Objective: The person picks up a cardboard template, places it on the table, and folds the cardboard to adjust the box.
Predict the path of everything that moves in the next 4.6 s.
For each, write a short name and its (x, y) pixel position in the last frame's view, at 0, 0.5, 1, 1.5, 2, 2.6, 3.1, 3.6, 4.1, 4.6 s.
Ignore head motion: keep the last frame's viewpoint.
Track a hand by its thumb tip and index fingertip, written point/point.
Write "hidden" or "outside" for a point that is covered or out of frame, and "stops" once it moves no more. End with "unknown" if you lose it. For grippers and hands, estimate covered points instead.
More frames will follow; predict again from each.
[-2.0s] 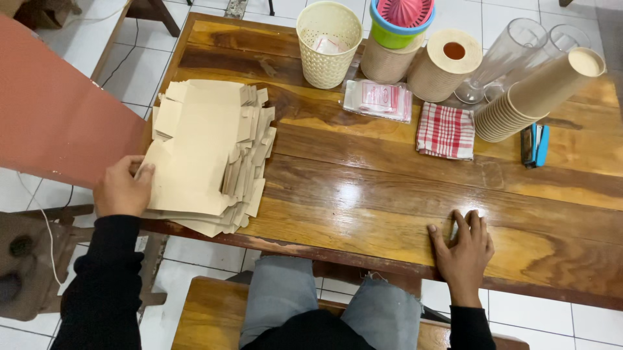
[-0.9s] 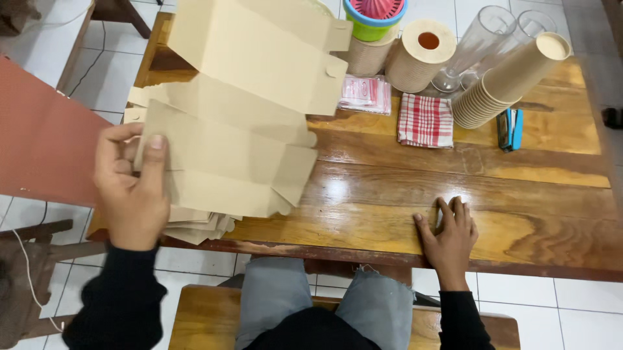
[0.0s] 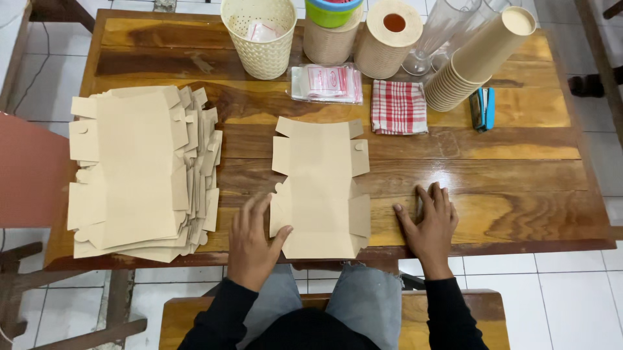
left hand: (289, 228)/(269, 194) (321, 185)/(313, 161) (318, 177)/(304, 148) (320, 165)/(308, 139) (320, 164)/(307, 131) (314, 227)/(301, 192) (305, 170)/(306, 154) (293, 139)/(302, 121) (294, 138)/(303, 118) (292, 147)/(297, 145)
right hand: (395, 206)/(417, 188) (319, 195)/(333, 163) (318, 189)/(345, 145) (318, 185)/(342, 144) (317, 184)/(334, 137) (324, 231)/(336, 189) (346, 184)/(345, 163) (349, 143)/(342, 129) (348, 149)/(335, 121) (341, 152)/(341, 152)

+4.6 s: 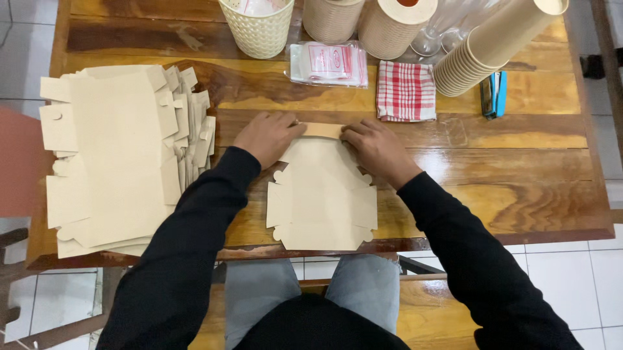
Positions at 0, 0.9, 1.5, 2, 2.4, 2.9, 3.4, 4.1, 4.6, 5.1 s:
tan cardboard box template: (321, 179) (322, 180) (322, 172) (320, 176) (323, 175) (321, 188) (324, 192) (323, 193) (316, 191) (319, 184)
left hand: (292, 135)/(297, 133) (311, 153)/(306, 118) (333, 219)/(331, 183) (333, 217)/(331, 184) (333, 215)/(333, 188) (335, 234)/(326, 228) (312, 189)/(314, 164) (315, 191)/(294, 160) (325, 248)/(329, 226) (323, 247)/(326, 233)
right hand: (345, 142)/(344, 142) (342, 148)/(343, 127) (344, 125)/(336, 107) (334, 128)/(336, 119) (329, 129)/(331, 119) (330, 225)/(327, 192) (315, 209)/(315, 177) (313, 219)/(341, 173) (341, 186)/(338, 167) (335, 163)/(328, 129)

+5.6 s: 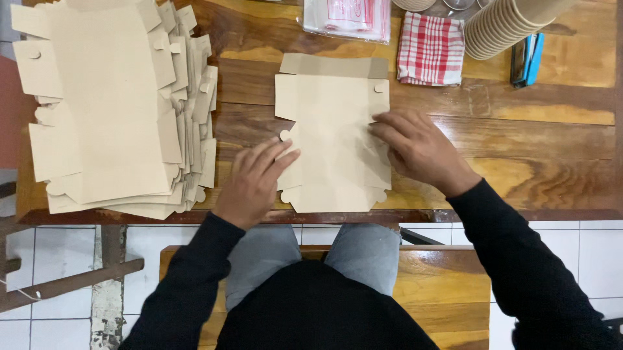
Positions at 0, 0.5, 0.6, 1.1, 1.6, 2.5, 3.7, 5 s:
tan cardboard box template: (334, 134) (336, 141) (337, 134) (335, 128) (334, 126) (334, 125) (336, 146) (334, 148)
left hand: (273, 172)/(297, 153) (278, 176)/(290, 161) (291, 167)/(286, 156) (307, 166)/(323, 156) (316, 163)/(318, 153) (316, 165)/(323, 110) (323, 202)/(325, 192) (315, 212)/(320, 173)
right hand: (392, 143)/(371, 130) (388, 187)/(375, 173) (386, 177)/(380, 160) (360, 164)/(344, 149) (357, 181)/(341, 166) (348, 167)/(350, 115) (340, 210)/(345, 196) (351, 212)/(358, 174)

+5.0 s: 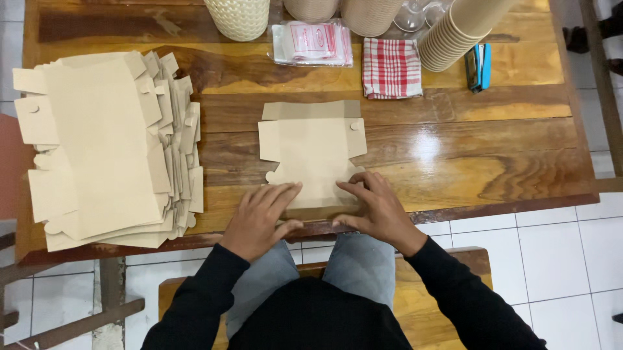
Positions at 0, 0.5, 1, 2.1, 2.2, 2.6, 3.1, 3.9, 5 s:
tan cardboard box template: (312, 163) (314, 166) (316, 170) (322, 167) (320, 166) (319, 166) (322, 166) (322, 166) (325, 169)
left hand: (301, 225)/(302, 188) (300, 170)/(304, 162) (298, 178)/(297, 155) (282, 169)/(275, 152) (282, 170)/(276, 150) (278, 173)/(265, 145) (280, 175)/(258, 139) (282, 178)/(272, 155) (289, 180)/(293, 138)
right hand: (336, 222)/(338, 185) (337, 199)/(335, 187) (316, 194)/(325, 168) (324, 195)/(326, 157) (321, 182)/(320, 157) (286, 165)/(270, 140) (287, 170)/(272, 140) (311, 151)/(301, 111) (308, 167)/(298, 145)

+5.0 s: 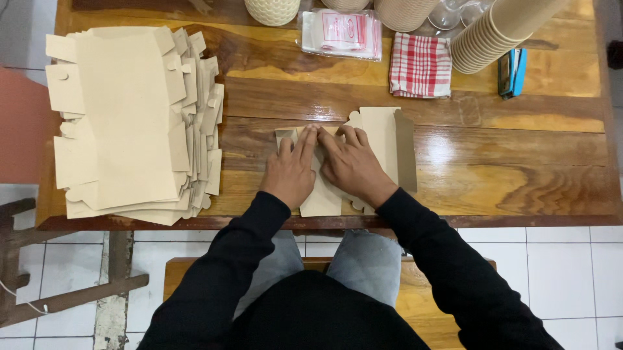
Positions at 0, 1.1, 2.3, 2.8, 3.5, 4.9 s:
left hand: (307, 171)/(315, 129) (322, 166)/(335, 154) (338, 177)/(338, 131) (338, 174)/(354, 165) (350, 179)/(347, 165) (354, 182)/(355, 135)
right hand: (328, 160)/(319, 137) (351, 161)/(354, 122) (348, 164)/(354, 145) (381, 165)/(377, 152) (389, 147)/(384, 125) (372, 161)/(383, 136)

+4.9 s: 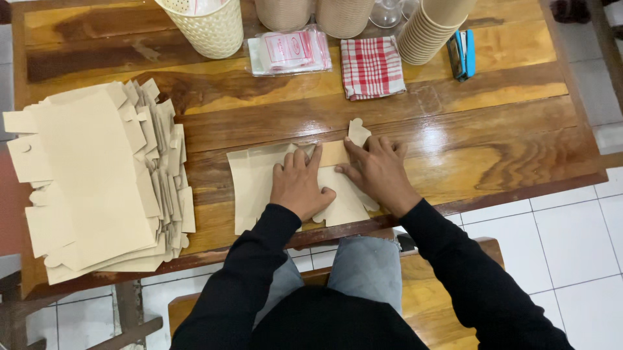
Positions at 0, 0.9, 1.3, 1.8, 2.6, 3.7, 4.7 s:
tan cardboard box template: (306, 182) (304, 184) (293, 186) (293, 188) (294, 186) (316, 167) (321, 171)
left hand: (325, 193)/(319, 146) (329, 191)/(330, 180) (340, 191)/(342, 155) (345, 176)/(345, 145) (335, 188)/(344, 159) (354, 250)/(336, 254) (265, 167)/(269, 154)
right hand: (339, 169)/(346, 142) (365, 174)/(358, 120) (358, 171)/(367, 158) (354, 163)/(346, 139) (356, 165)/(368, 141) (302, 190)/(294, 162) (306, 171)/(292, 160)

